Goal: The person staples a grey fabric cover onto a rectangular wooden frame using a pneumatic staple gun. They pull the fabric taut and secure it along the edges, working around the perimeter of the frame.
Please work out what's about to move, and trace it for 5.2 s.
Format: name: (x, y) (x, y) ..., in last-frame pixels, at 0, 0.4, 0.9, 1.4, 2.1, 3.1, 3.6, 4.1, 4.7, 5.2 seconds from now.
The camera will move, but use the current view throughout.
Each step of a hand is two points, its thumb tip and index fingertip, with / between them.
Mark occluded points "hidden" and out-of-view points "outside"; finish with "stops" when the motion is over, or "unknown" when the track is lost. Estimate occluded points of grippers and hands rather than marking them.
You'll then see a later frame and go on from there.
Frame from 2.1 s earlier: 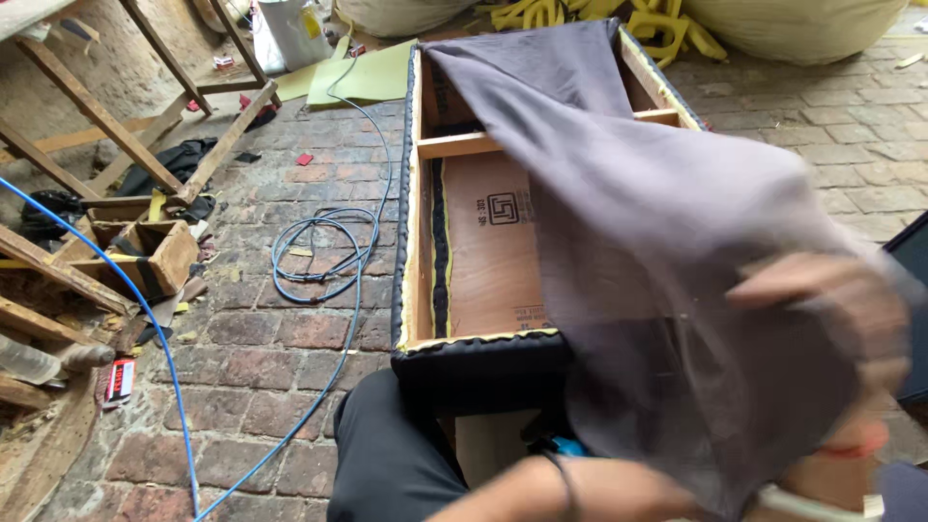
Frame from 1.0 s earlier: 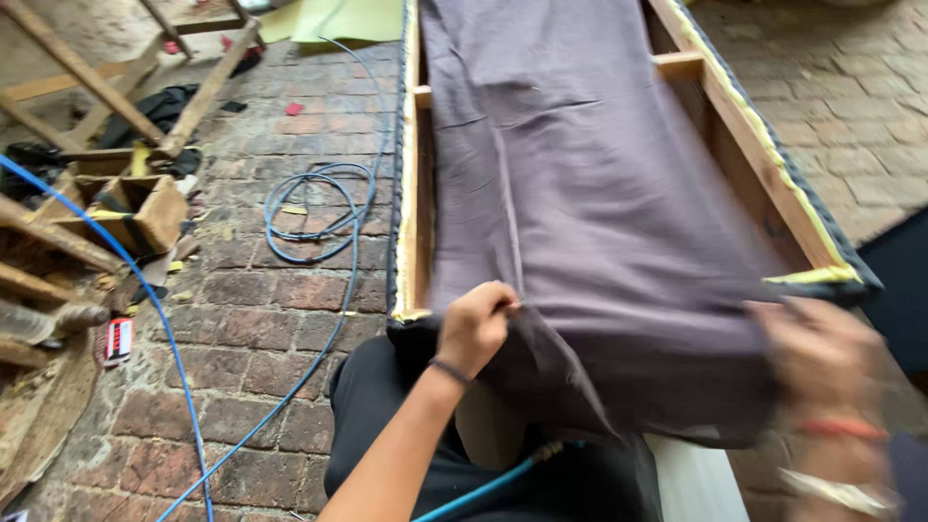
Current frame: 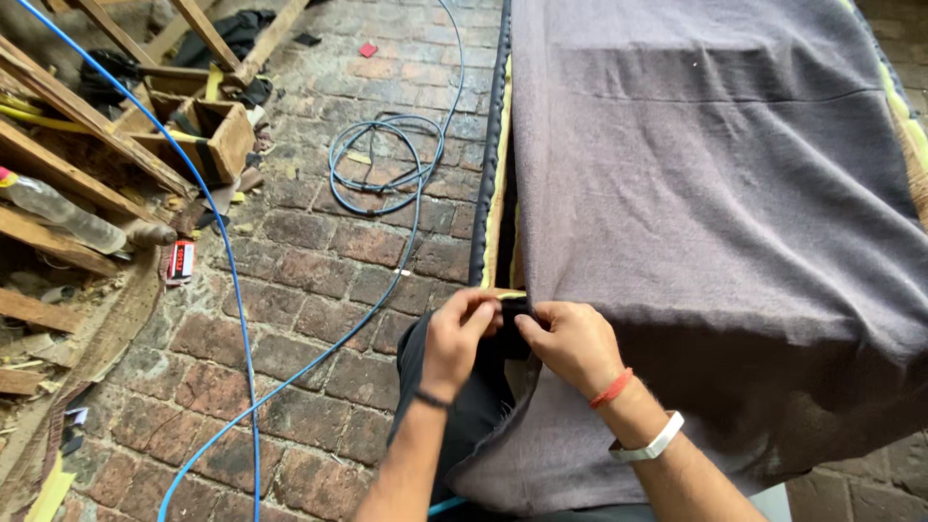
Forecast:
grey fabric cover: (703, 218) (693, 241) (693, 273) (695, 284) (702, 281) (714, 221) (713, 208) (701, 152) (682, 166) (669, 185)
blue pneumatic staple gun: hidden hidden hidden hidden hidden (691, 425) (811, 493) (586, 232) (527, 240) (520, 240)
light blue air hose: (362, 319) (362, 319) (362, 319) (362, 319) (362, 319) (362, 319) (298, 393) (268, 402) (256, 418) (279, 410)
left hand: (492, 305)/(502, 302) (521, 280)/(511, 278) (505, 295)/(500, 298) (502, 285)/(497, 284) (496, 246)/(502, 247) (506, 297)/(510, 298) (505, 309)/(511, 314) (506, 309)/(511, 317) (507, 319)/(512, 332) (504, 324)/(508, 334)
right hand: (520, 317)/(534, 332) (501, 344)/(511, 353) (679, 433)/(707, 424) (708, 449)/(711, 445) (669, 494)/(674, 489) (672, 404)/(692, 437) (786, 474)/(803, 475) (589, 248)/(606, 258) (532, 254)/(556, 266) (529, 256)/(549, 264)

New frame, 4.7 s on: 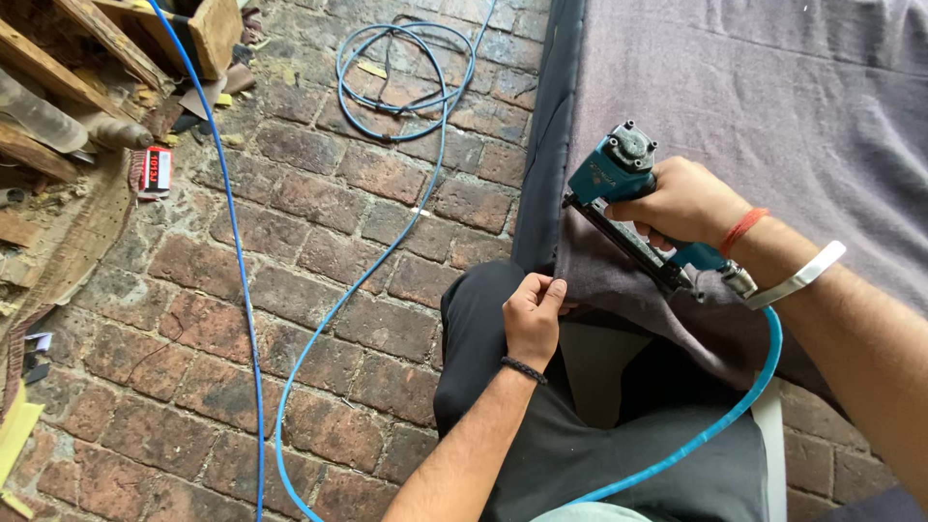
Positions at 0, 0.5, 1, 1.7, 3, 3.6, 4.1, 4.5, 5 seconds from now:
grey fabric cover: (768, 130) (748, 150) (756, 87) (793, 110) (866, 69) outside outside outside (874, 84)
blue pneumatic staple gun: (638, 200) (622, 201) (585, 215) (554, 289) outside outside outside outside outside
light blue air hose: (294, 370) (324, 359) (388, 285) (428, 244) outside outside outside outside outside
left hand: (560, 278)/(561, 292) (556, 283)/(557, 294) (529, 327)/(515, 343) (437, 403)/(439, 402) outside outside outside outside outside
right hand: (613, 213)/(639, 229) (607, 215)/(627, 226) (586, 219)/(588, 224) (572, 297)/(570, 286) outside outside outside outside outside

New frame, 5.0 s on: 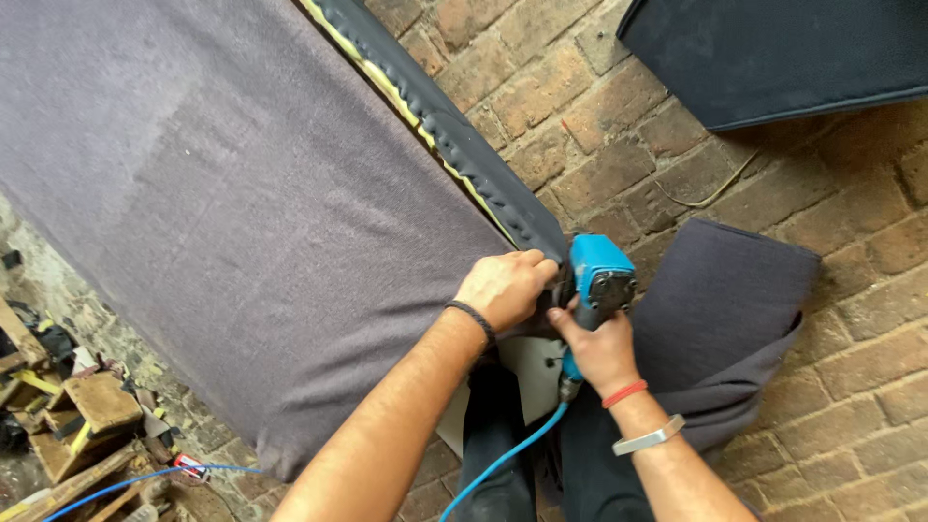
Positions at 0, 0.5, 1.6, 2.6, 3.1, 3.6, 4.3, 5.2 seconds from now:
grey fabric cover: (218, 188) (238, 200) (267, 232) (278, 236) (168, 102) stops
blue pneumatic staple gun: (594, 293) (623, 270) (586, 242) (600, 257) (621, 261) (543, 242) outside outside
light blue air hose: (500, 461) (524, 426) (422, 474) (431, 466) (435, 498) outside outside outside
left hand: (540, 293)/(545, 281) (548, 301)/(524, 248) (565, 283)/(548, 233) (570, 302)/(560, 249) (544, 372)/(538, 340) outside/(373, 513) outside outside
right hand: (553, 311)/(570, 308) (577, 284)/(596, 282) (617, 255)/(583, 221) (629, 269)/(605, 245) (606, 288)/(600, 264) (531, 252)/(499, 216) outside outside

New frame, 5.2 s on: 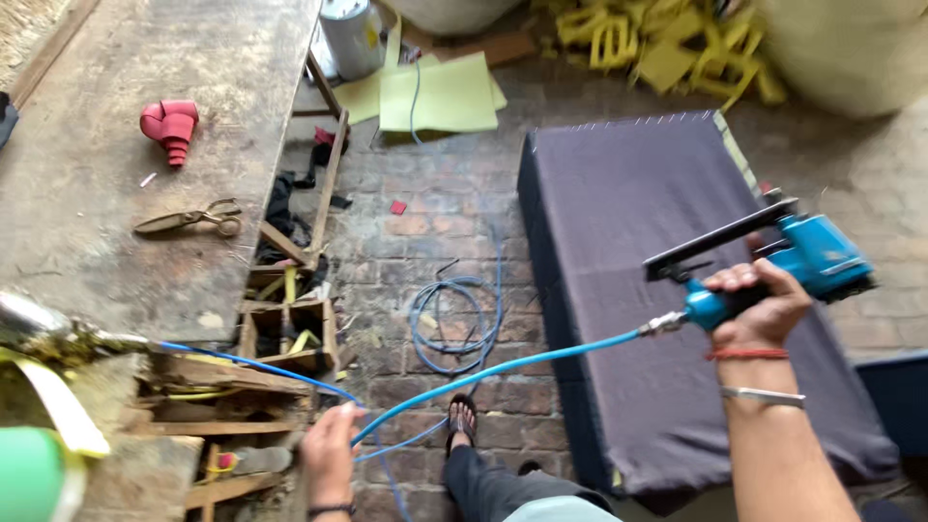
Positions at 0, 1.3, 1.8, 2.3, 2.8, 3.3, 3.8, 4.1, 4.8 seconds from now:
grey fabric cover: (674, 254) (674, 254) (674, 254) (674, 254) (643, 241) (633, 219) (632, 216) stops
blue pneumatic staple gun: (768, 264) (765, 336) (718, 255) (647, 256) (635, 238) (636, 205) (609, 169) (582, 152) (562, 159)
light blue air hose: (450, 386) (426, 410) (545, 366) (487, 290) (488, 268) (493, 258) (622, 215) (606, 203) (610, 199)
left hand: (349, 411)/(363, 412) (428, 329)/(428, 330) (571, 298)/(569, 305) (570, 242)/(555, 237) (560, 239)/(552, 240) (558, 228)/(546, 219) (556, 178)/(543, 183) (541, 170)/(539, 181) (540, 171)/(540, 181)
right hand: (760, 263)/(752, 241) (751, 341)/(749, 324) (700, 254)/(696, 250) (632, 259)/(630, 259) (620, 239)/(619, 240) (623, 208)/(623, 210) (604, 179)/(607, 178) (581, 162)/(585, 161) (566, 165)/(574, 167)

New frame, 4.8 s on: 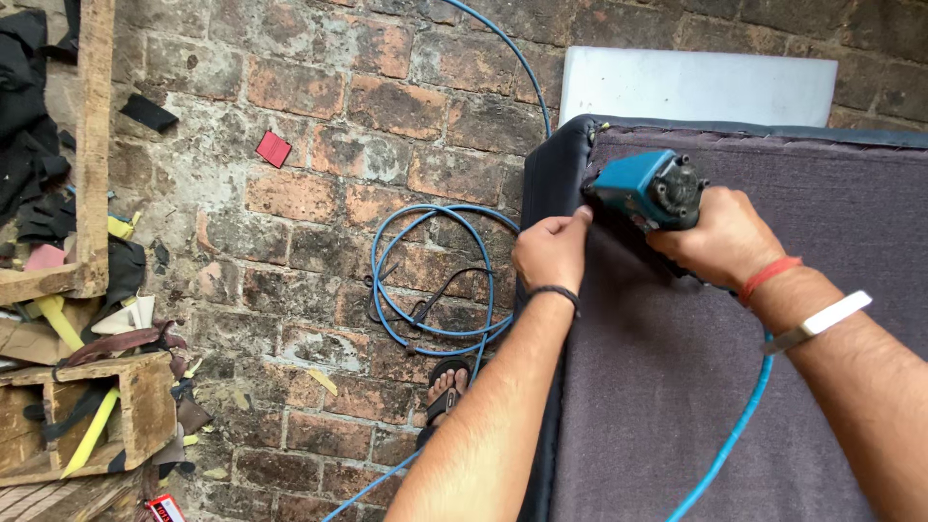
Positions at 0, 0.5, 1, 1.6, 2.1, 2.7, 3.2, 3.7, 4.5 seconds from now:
grey fabric cover: (740, 334) (724, 338) (728, 344) (722, 343) (725, 344) (732, 345) (721, 356) (721, 367) (716, 379)
blue pneumatic staple gun: (652, 199) (649, 232) (640, 252) (628, 299) (622, 323) (629, 368) (613, 386) (605, 421) (587, 477)
light blue air hose: (732, 439) (716, 463) (720, 490) (705, 517) outside outside outside outside outside
left hand: (584, 211)/(575, 225) (574, 276)/(566, 289) (572, 272)/(564, 285) (570, 344)/(563, 350) (567, 337)/(560, 341) (590, 442)/(570, 427) (560, 409)/(552, 420) (564, 450)/(547, 439) (547, 462)/(537, 462)
right hand: (656, 233)/(675, 233) (655, 268)/(674, 263) (652, 295)/(663, 285) (636, 332)/(650, 326) (629, 360)/(642, 352) (632, 407)/(645, 397) (619, 416)/(632, 405) (616, 454)/(623, 443) (603, 501)/(606, 483)

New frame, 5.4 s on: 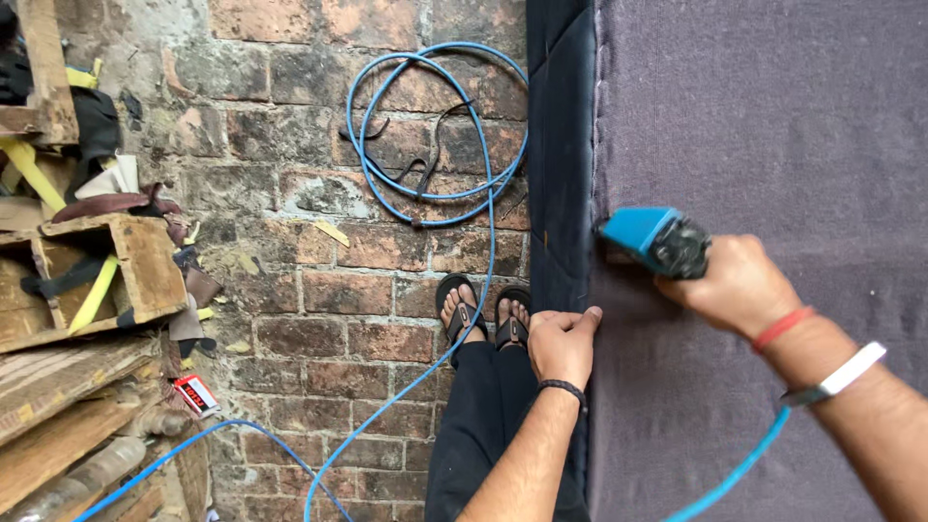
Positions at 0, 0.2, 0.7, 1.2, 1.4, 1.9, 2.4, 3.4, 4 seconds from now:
grey fabric cover: (761, 232) (765, 242) (768, 271) (761, 279) (755, 281) (757, 332) (741, 384) (726, 405) (746, 407)
blue pneumatic staple gun: (655, 244) (652, 252) (638, 306) (630, 331) (632, 345) (628, 374) (646, 383) (636, 422) (686, 495)
light blue air hose: (740, 471) (712, 489) (703, 517) outside outside outside outside outside outside
left hand: (598, 310)/(587, 324) (596, 309)/(584, 322) (588, 303)/(576, 315) (584, 372)/(573, 384) (580, 369)/(567, 381) (582, 368)/(570, 371) (590, 436)/(579, 438) (583, 426)/(573, 426) (572, 480)/(561, 466)
right hand: (661, 273)/(673, 259) (659, 290)/(676, 282) (648, 334)/(656, 320) (642, 353)/(651, 344) (642, 367)/(648, 353) (640, 398)/(645, 384) (642, 415)/(660, 402) (640, 457)/(653, 444) (665, 514)/(656, 485)

